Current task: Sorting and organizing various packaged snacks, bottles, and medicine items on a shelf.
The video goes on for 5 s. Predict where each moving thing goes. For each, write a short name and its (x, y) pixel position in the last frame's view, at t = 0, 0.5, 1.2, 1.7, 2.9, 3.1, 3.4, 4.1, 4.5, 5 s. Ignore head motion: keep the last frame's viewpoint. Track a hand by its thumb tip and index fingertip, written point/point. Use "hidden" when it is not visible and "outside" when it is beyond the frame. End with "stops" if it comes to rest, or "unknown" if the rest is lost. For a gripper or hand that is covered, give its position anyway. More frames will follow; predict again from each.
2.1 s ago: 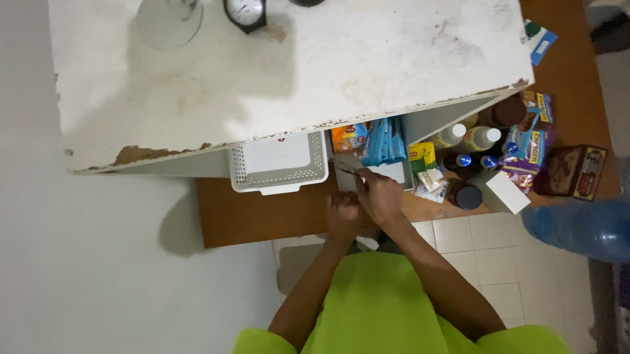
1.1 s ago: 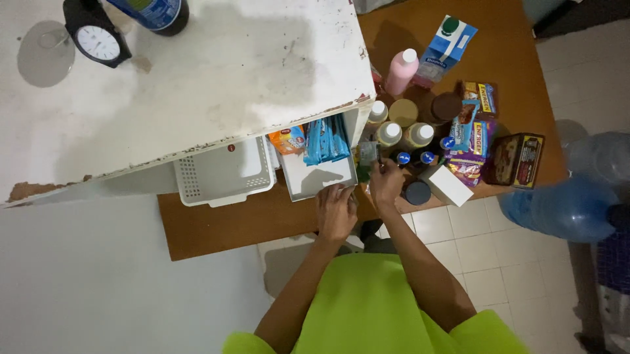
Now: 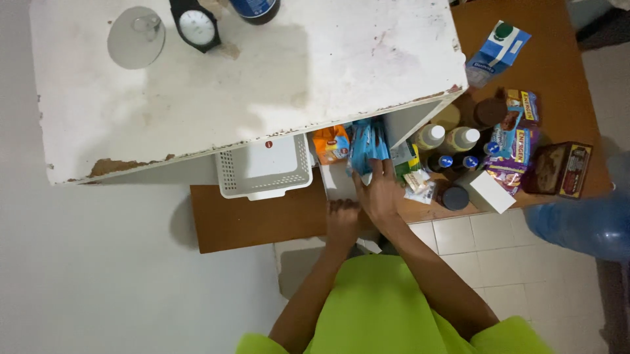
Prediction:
blue cookie packet: (377, 146) (368, 159) (388, 178) (494, 149) (509, 128) stops
blue cookie packet: hidden hidden hidden hidden hidden hidden hidden (356, 148) (357, 154) (366, 171)
left hand: (358, 213)/(359, 206) (362, 223)/(361, 219) (355, 206)/(360, 198) (426, 190)/(431, 179) (430, 182)/(432, 170) (383, 195)/(384, 183) (361, 208)/(358, 203) (350, 219)/(358, 205) stops
right hand: (356, 172)/(373, 161) (357, 174)/(371, 167) (398, 187)/(407, 187) (526, 160)/(530, 163) (535, 148)/(544, 138) (480, 165)/(481, 159) (371, 170)/(381, 160) (359, 169)/(368, 170) (361, 176)/(367, 175) (374, 191)/(379, 188)

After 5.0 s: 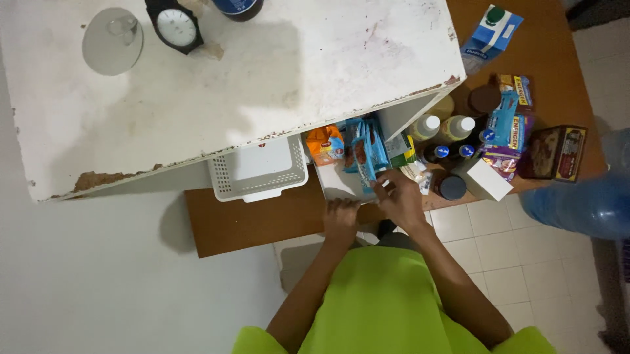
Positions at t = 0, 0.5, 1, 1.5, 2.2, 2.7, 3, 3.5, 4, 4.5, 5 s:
shallow grey box tray: (348, 169) (352, 158) (356, 162) (356, 162) (356, 162) (350, 163) (350, 168) (352, 172) (348, 161) (359, 162) (359, 162)
blue cookie packet: (364, 164) (392, 169) (530, 142) (512, 110) (507, 119) (507, 119) (507, 119) (507, 119) (507, 119) (507, 119) hidden
blue cookie packet: hidden hidden hidden hidden hidden hidden (358, 145) (356, 156) (375, 169) (511, 152) (501, 116)
left hand: (354, 212)/(358, 202) (360, 200)/(360, 194) (484, 171)/(484, 156) (516, 155)/(518, 139) (427, 175)/(426, 164) (351, 202)/(348, 193) (349, 211)/(352, 202) (348, 226)/(353, 209) (348, 203)/(348, 191) (421, 186)/(422, 176) (479, 177)/(480, 165)
right hand: (373, 184)/(378, 181) (404, 188)/(405, 185) (539, 172)/(540, 171) (520, 129)/(522, 130) (516, 149)/(518, 141) (365, 167)/(368, 159) (345, 159)/(363, 155) (351, 168)/(364, 173) (377, 183)/(389, 184) (506, 167)/(517, 170) (501, 134)/(510, 139)

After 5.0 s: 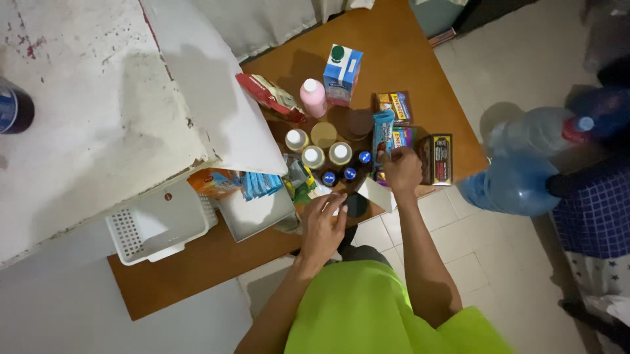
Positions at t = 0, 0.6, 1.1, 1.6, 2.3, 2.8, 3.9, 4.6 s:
shallow grey box tray: (252, 204) (252, 204) (251, 201) (250, 214) (250, 217) (249, 219) (245, 201) (251, 205)
blue cookie packet: hidden hidden hidden hidden hidden hidden (276, 205) (382, 174)
blue cookie packet: hidden hidden hidden hidden (256, 208) (260, 220) (253, 203) (253, 203)
left hand: (345, 207)/(344, 196) (308, 215)/(308, 205) (263, 237)/(260, 229) (258, 260)/(262, 248) (258, 261)/(263, 250) (258, 272)/(256, 258) (249, 245)/(251, 233) (307, 219)/(307, 214)
right hand: (381, 153)/(392, 156) (388, 168)/(393, 159) (281, 223)/(282, 215) (238, 213)/(259, 199) (251, 223)/(263, 213) (254, 239)/(266, 227) (266, 230)/(273, 223) (376, 198)/(383, 196)

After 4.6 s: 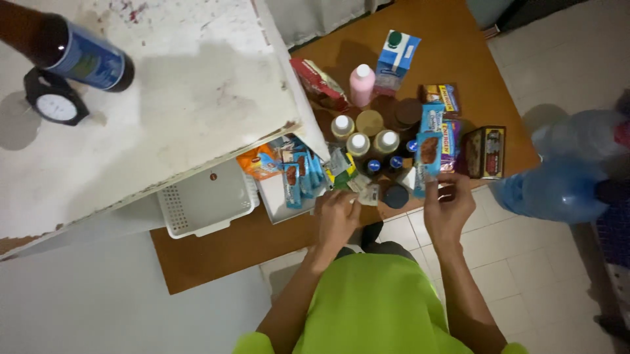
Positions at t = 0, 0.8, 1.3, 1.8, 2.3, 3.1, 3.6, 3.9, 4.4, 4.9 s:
blue cookie packet: (427, 162) (443, 134) (445, 137) (447, 143) (447, 143) (447, 143) (447, 143) (447, 143) (447, 143) hidden
blue cookie packet: hidden hidden hidden hidden (305, 179) (314, 176) (322, 182) (398, 171) (443, 145) (445, 141)
left hand: (356, 200)/(356, 196) (414, 184)/(413, 177) (390, 188)/(390, 182) (296, 231)/(284, 213) (284, 230)/(286, 223) (284, 237)/(289, 221) (292, 217)/(288, 209) (345, 202)/(346, 198) (392, 195)/(393, 187) (398, 188)/(398, 179)
right hand: (429, 181)/(436, 179) (456, 146)/(461, 139) (440, 155)/(442, 147) (330, 211)/(329, 197) (291, 202)/(305, 192) (302, 200)/(309, 200) (320, 206)/(329, 204) (395, 190)/(404, 191) (449, 152)/(456, 152) (452, 155)/(458, 144)

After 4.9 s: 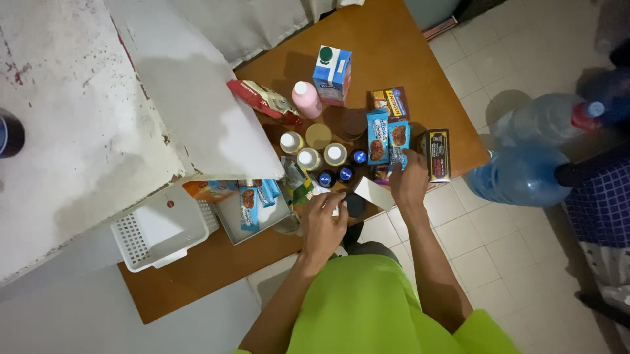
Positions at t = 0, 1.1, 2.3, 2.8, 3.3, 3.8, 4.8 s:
shallow grey box tray: (250, 208) (239, 204) (246, 208) (236, 211) (249, 212) stops
blue cookie packet: (249, 208) (249, 208) (239, 215) (267, 215) (384, 165) (385, 140) (376, 142)
left hand: (343, 203)/(343, 194) (240, 251)/(238, 241) (243, 256)/(246, 246) (250, 247)/(248, 231) (327, 213)/(328, 200) (352, 200)/(351, 184) (264, 236)/(257, 221)
right hand: (401, 162)/(406, 149) (242, 221)/(249, 209) (234, 224)/(240, 223) (261, 225)/(269, 224) (385, 174)/(391, 176) (383, 146)/(387, 145) (301, 207)/(300, 198)

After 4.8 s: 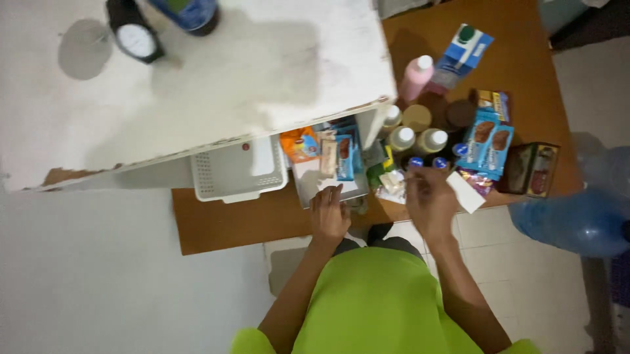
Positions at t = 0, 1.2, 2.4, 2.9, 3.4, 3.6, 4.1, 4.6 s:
beige paper sachets: (328, 157) (328, 157) (317, 180) (315, 181) (318, 173) (344, 175) (397, 172) (400, 178)
left hand: (343, 203)/(340, 187) (330, 225)/(328, 218) (325, 224)/(329, 213) (323, 228)/(327, 214) (321, 216)/(325, 200) (323, 211)/(321, 197) (346, 199)/(343, 186) (381, 178)/(376, 168)
right hand: (411, 179)/(412, 170) (324, 186)/(328, 159) (324, 195)/(328, 171) (323, 197)/(330, 183) (327, 187)/(328, 168) (345, 180)/(350, 164) (399, 172)/(407, 172) (406, 182)/(413, 181)

